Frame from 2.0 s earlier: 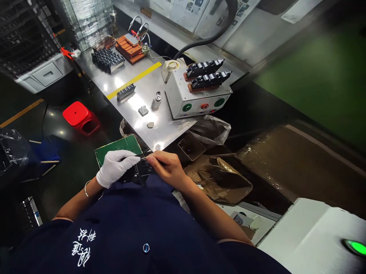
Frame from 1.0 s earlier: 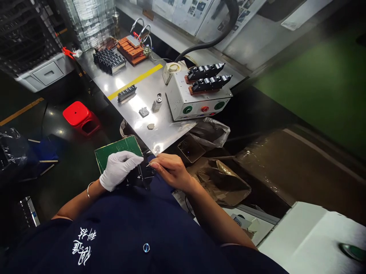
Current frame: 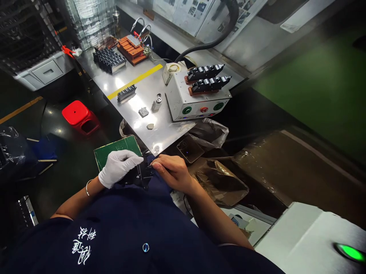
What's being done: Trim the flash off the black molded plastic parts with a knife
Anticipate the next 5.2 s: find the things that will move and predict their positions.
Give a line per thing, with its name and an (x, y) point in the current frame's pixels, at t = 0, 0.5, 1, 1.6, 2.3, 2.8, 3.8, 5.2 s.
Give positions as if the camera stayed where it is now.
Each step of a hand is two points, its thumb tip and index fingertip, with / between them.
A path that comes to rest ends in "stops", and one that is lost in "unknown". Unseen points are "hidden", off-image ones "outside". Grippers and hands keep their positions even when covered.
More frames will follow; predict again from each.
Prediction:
black molded plastic part: hidden hidden hidden hidden (144, 185) (135, 172) (131, 174) (135, 167)
slim trimming knife: (151, 165) (153, 170) (156, 177) (156, 167) (155, 160) (150, 155) (146, 155) (152, 165)
left hand: (142, 158)/(139, 163) (144, 162)/(140, 167) (146, 167)/(142, 171) (142, 157)/(138, 163) (141, 146)/(135, 157) (140, 141)/(136, 151) (137, 142)/(136, 152) (137, 143)/(133, 151)
right hand: (154, 165)/(153, 171) (155, 170)/(159, 180) (150, 191)/(165, 186) (151, 180)/(154, 170) (161, 164)/(158, 171) (155, 155)/(154, 159) (149, 158)/(147, 164) (144, 175)/(150, 169)

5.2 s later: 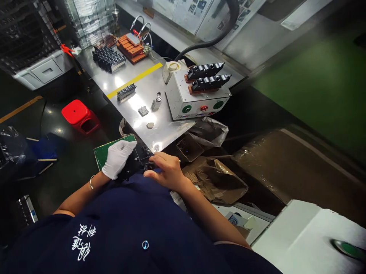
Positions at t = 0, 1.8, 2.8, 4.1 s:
black molded plastic part: (136, 161) (149, 78) (160, 77) hidden
slim trimming knife: (152, 163) (166, 133) (173, 133) hidden
left hand: (137, 141)/(133, 150) (137, 93)/(129, 86) (164, 136)/(160, 134) unknown
right hand: (144, 173)/(150, 167) (166, 130)/(167, 134) (161, 133)/(162, 127) unknown

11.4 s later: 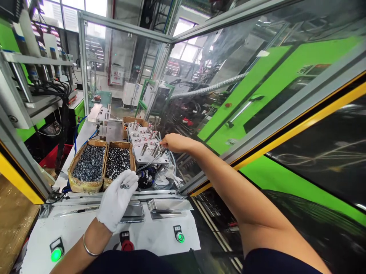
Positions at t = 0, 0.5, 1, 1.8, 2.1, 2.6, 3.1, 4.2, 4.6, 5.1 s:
handful of bluish metal inserts: (125, 186) (122, 185) (121, 185) (124, 186) (120, 183) (107, 175) (113, 170) hidden hidden hidden
left hand: (124, 177)/(128, 171) (121, 176)/(124, 170) (120, 176)/(122, 168) (125, 178)/(127, 171) (119, 176)/(119, 168) (101, 168)/(106, 160) (110, 165)/(111, 154) (96, 165)/(84, 155) (101, 165)/(91, 154) (100, 165)/(98, 156)
right hand: (166, 147)/(161, 149) (155, 129)/(151, 128) (154, 130)/(150, 129) (160, 138)/(158, 137) (150, 124)/(151, 125) (150, 125)/(149, 125) (114, 174)/(114, 174) (139, 124)/(135, 124) (116, 183)/(108, 172) (121, 169)/(116, 168)

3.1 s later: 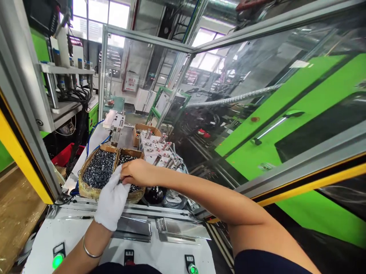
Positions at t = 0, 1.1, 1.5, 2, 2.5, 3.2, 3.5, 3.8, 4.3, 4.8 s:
left hand: (120, 175)/(121, 163) (106, 172)/(95, 160) (111, 173)/(102, 160) (110, 173)/(109, 163) (119, 165)/(128, 163) (122, 166)/(127, 164) (121, 167)/(127, 164) (122, 166)/(127, 164) (120, 164)/(123, 161) (127, 172)/(128, 165)
right hand: (122, 184)/(123, 184) (152, 133)/(148, 133) (123, 193)/(115, 180) (129, 179)/(125, 176) (133, 167)/(135, 169) (152, 138)/(152, 139) (155, 143)/(151, 142) (152, 144)/(150, 145) (134, 173)/(132, 172) (151, 138)/(151, 136)

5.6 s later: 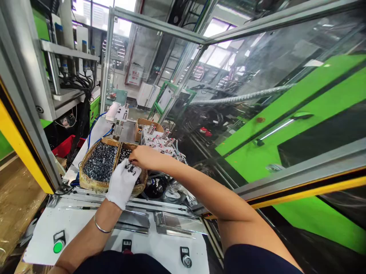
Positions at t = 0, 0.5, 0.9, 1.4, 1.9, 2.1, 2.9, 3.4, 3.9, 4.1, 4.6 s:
handful of black and silver inserts: (131, 168) (131, 170) (131, 170) (131, 169) (130, 172) (131, 173) (130, 175) (130, 175) (131, 173) (131, 173) (130, 176)
left hand: (126, 160)/(127, 157) (128, 164)/(131, 160) (127, 163)/(131, 161) (127, 160)/(131, 158) (128, 162)/(131, 159) (129, 163)/(131, 159) (130, 163)/(132, 160) (130, 160)/(134, 161) (132, 162)/(133, 160) (133, 164)/(133, 160) (132, 159)/(136, 164)
right hand: (133, 162)/(133, 166) (155, 140)/(152, 144) (158, 145)/(157, 147) (136, 166)/(136, 170) (164, 136)/(160, 138) (164, 141)/(161, 143) (161, 144)/(160, 145) (156, 140)/(159, 142) (151, 148)/(148, 151) (170, 147)/(167, 149) (166, 148)/(165, 148)

